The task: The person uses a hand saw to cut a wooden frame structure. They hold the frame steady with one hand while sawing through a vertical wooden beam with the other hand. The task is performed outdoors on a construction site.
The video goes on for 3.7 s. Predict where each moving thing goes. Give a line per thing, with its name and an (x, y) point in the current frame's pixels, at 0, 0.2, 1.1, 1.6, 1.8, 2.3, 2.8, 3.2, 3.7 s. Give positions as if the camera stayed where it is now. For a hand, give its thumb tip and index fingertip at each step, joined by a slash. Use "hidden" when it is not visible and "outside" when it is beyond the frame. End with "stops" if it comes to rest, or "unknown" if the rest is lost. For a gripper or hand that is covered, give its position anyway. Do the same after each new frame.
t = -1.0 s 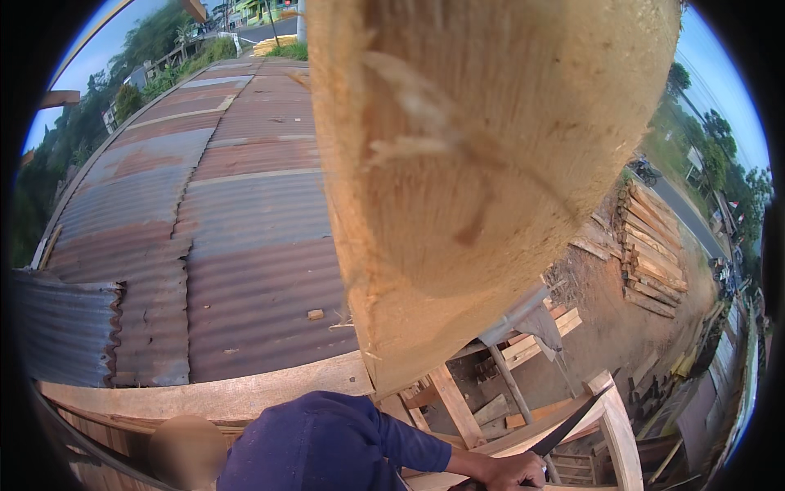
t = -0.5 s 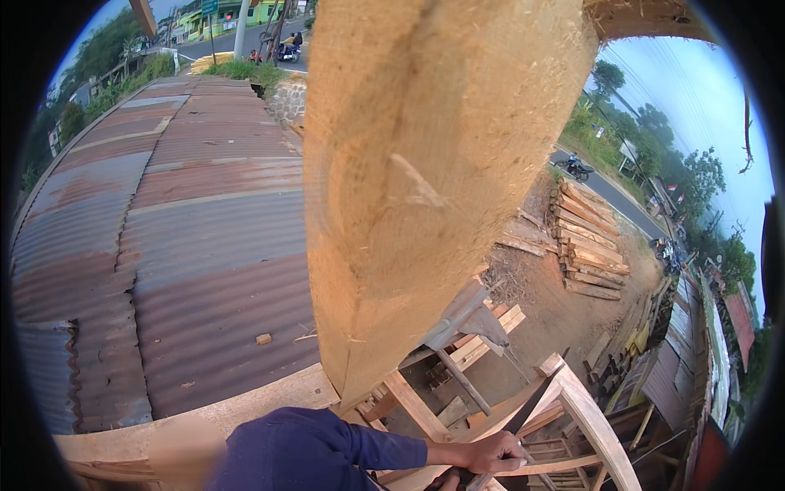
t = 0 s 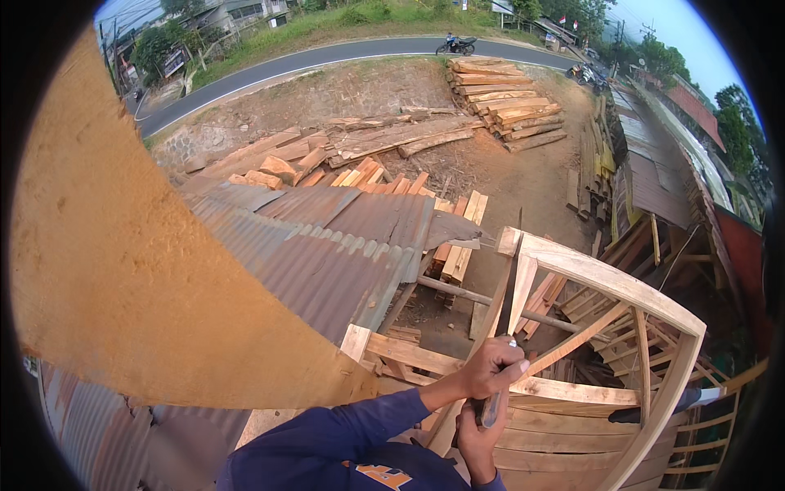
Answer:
hand saw with dark blade: (504, 322) (519, 286) (507, 328) (509, 314) (512, 283) (511, 286) (506, 300) (503, 317) (510, 306)
left hand: (526, 361)/(503, 369) (537, 314)/(517, 330) (524, 361)/(503, 370) (533, 355)/(513, 363) (543, 312)/(519, 325) (532, 319)/(509, 327) (507, 319)/(492, 338) (508, 349)/(492, 360) (524, 328)/(504, 341)
right hand: (473, 394)/(504, 360) (485, 359)/(513, 327) (477, 395)/(508, 363) (479, 392)/(506, 362) (489, 361)/(509, 331) (478, 365)/(505, 335) (459, 370)/(500, 339) (452, 390)/(497, 361) (473, 374)/(507, 341)

